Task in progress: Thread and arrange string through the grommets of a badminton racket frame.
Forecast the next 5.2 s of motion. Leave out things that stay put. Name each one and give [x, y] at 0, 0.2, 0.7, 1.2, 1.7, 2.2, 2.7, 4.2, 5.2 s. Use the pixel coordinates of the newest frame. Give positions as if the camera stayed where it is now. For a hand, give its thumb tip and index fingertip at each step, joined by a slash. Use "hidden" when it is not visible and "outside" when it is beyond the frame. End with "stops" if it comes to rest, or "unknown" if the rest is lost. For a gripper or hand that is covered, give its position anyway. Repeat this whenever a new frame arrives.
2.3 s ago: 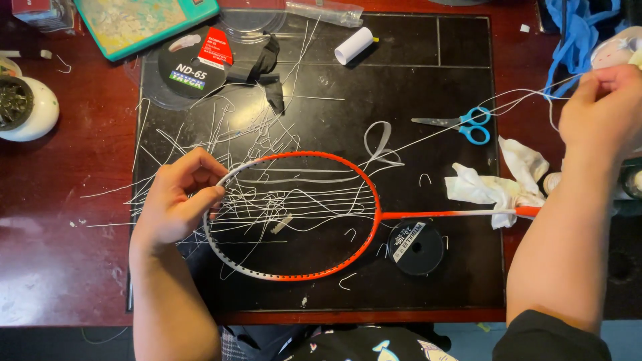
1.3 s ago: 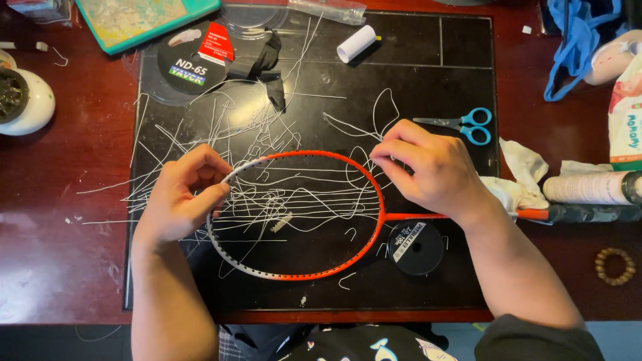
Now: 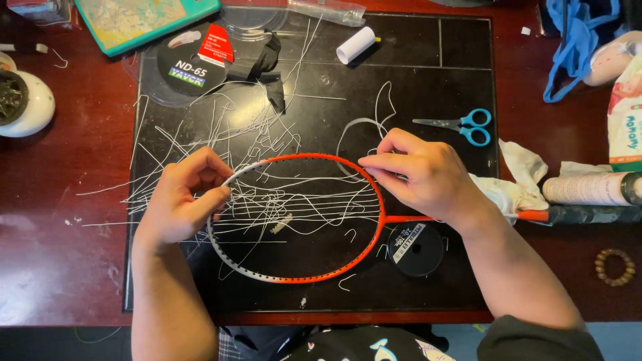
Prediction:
orange and white badminton racket: [329, 217] [330, 218] [331, 218] [331, 219] [330, 220] [328, 220] [334, 219] [342, 194] [336, 201]
long white racket string: [367, 155] [372, 155] [427, 116] [474, 106] [411, 86] [370, 159] [381, 165] [384, 157] [406, 137]
left hand: [228, 190]/[228, 181] [227, 190]/[229, 181] [230, 190]/[231, 181] [229, 190]/[230, 182] [230, 191]/[231, 182] [231, 191]/[235, 181] [234, 189]/[242, 181] [221, 208]/[232, 201] [224, 218]/[234, 168]
right hand: [369, 175]/[366, 165] [376, 167]/[376, 160] [446, 110]/[447, 113] [498, 96]/[496, 100] [429, 132]/[418, 108] [381, 168]/[377, 167] [398, 166]/[394, 163] [413, 218]/[400, 205] [449, 136]/[434, 125]

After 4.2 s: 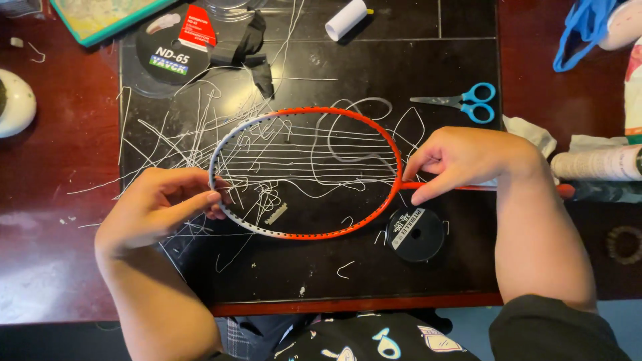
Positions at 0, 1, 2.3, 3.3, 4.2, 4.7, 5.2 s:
orange and white badminton racket: [341, 178] [335, 186] [341, 204] [349, 203] [353, 204] [358, 206] [359, 206]
long white racket string: [386, 135] [407, 115] [378, 137] [378, 140] [406, 135] [376, 137] [374, 141]
left hand: [214, 198]/[226, 190] [218, 208]/[225, 155] [298, 167]/[306, 128] [334, 170]/[340, 158] [353, 170]/[343, 158] [354, 170]/[356, 154] [357, 166]/[355, 155]
right hand: [417, 200]/[403, 186] [455, 112]/[438, 101] [386, 153]/[381, 150] [391, 156]/[384, 152] [421, 131]/[432, 125] [390, 159]/[392, 150] [401, 146]/[395, 138]

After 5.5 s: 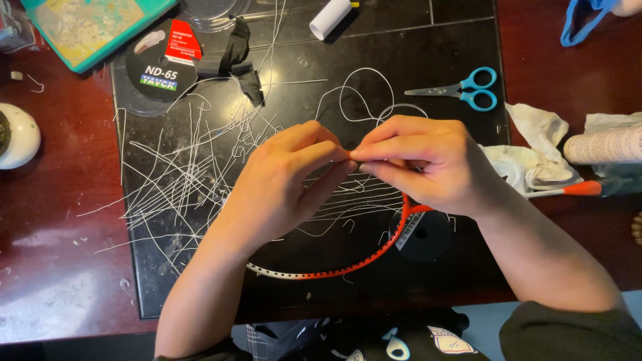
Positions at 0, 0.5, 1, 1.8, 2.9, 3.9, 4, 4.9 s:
orange and white badminton racket: [351, 213] [350, 213] [351, 214] [349, 214] [348, 217] [321, 225] [319, 225] [319, 219]
long white racket string: [361, 145] [374, 137] [378, 132] [366, 139] [361, 141] [367, 144] [366, 142] [349, 143]
left hand: [348, 172]/[344, 160] [334, 173]/[338, 156] [335, 173]/[333, 164] [353, 170]/[352, 146] [333, 161]/[327, 152] [260, 168]/[264, 159] [257, 170]/[264, 160] [251, 179]/[262, 155]
right hand: [371, 167]/[358, 153] [384, 144]/[386, 141] [390, 136]/[391, 131] [381, 145]/[370, 143] [375, 151]/[359, 143] [276, 181]/[271, 163] [274, 179]/[270, 164] [312, 182]/[317, 186]

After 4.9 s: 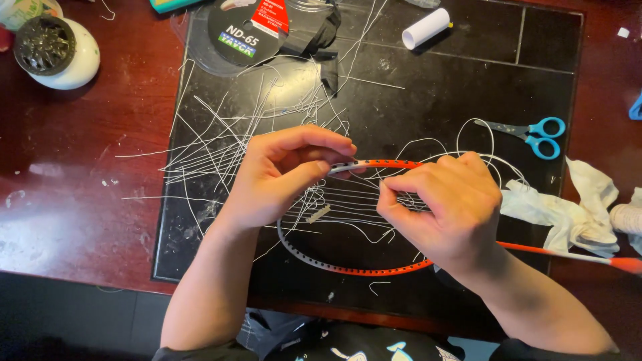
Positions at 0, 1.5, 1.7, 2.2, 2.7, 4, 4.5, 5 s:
orange and white badminton racket: [389, 222] [393, 227] [394, 227] [391, 233] [387, 238] [383, 246] [389, 232] [394, 228]
long white racket string: [441, 154] [441, 152] [444, 153] [422, 154] [405, 156] [388, 166] [377, 149] [345, 168]
left hand: [324, 166]/[344, 145] [323, 170]/[358, 147] [323, 172]/[359, 149] [348, 169]/[359, 151] [355, 169]/[353, 174] [344, 175]/[316, 178] [227, 91]/[237, 119] [290, 130]/[263, 109]
right hand: [387, 184]/[397, 189] [379, 182]/[392, 192] [380, 180]/[393, 193] [366, 178]/[381, 183] [357, 185]/[372, 176] [413, 202]/[435, 125] [429, 200]/[421, 169] [426, 186]/[418, 172]

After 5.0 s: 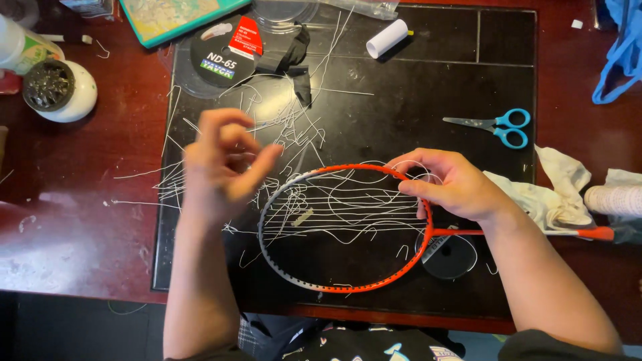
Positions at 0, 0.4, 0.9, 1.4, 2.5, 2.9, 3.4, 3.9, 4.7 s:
long white racket string: [321, 175] [323, 162] [287, 134] [203, 155] [241, 132] [207, 145] [328, 155] [250, 130] [193, 138]
left hand: [268, 145]/[242, 128] [306, 158]/[305, 155] [262, 110]/[261, 120] [21, 142]/[38, 153] [212, 115]/[211, 107] [156, 111]/[149, 102] [328, 171]/[327, 168] [202, 102]/[208, 108] [121, 102]/[125, 110]
right hand: [403, 188]/[394, 176] [405, 188]/[399, 178] [403, 203]/[394, 175] [405, 203]/[395, 162] [399, 210]/[396, 200] [400, 209]/[398, 198] [396, 209]/[395, 198] [402, 205]/[394, 189] [406, 199]/[392, 186]

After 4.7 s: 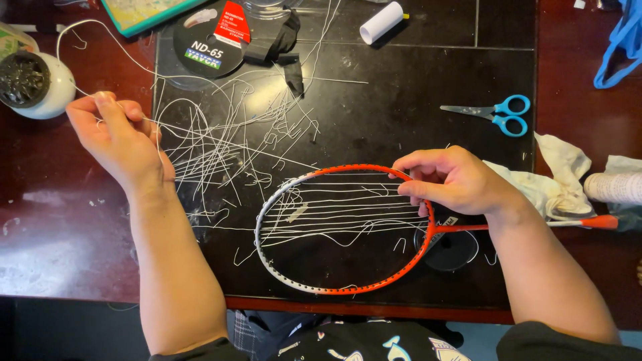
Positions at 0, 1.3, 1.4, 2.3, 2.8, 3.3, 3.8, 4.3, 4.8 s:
orange and white badminton racket: [375, 229] [385, 231] [385, 231] [388, 232] [375, 232] [374, 236] [371, 238] [374, 238] [377, 237]
long white racket string: [181, 130] [297, 120] [305, 127] [317, 138] [318, 144] [297, 141] [312, 121] [314, 149] [322, 151]
left hand: [100, 93]/[105, 101] [240, 147]/[260, 115] [275, 154]/[293, 128] [322, 162]/[310, 158] [334, 173]/[324, 165] [275, 140]/[265, 137] [304, 193]/[325, 149] [309, 175]/[307, 163] [307, 177]/[303, 169]
right hand: [406, 191]/[391, 177] [415, 187]/[401, 177] [415, 188]/[401, 177] [414, 189]/[400, 181] [385, 181]/[382, 150] [375, 169]/[357, 169] [339, 162]/[332, 169] [330, 172]/[327, 166] [341, 184]/[338, 172]

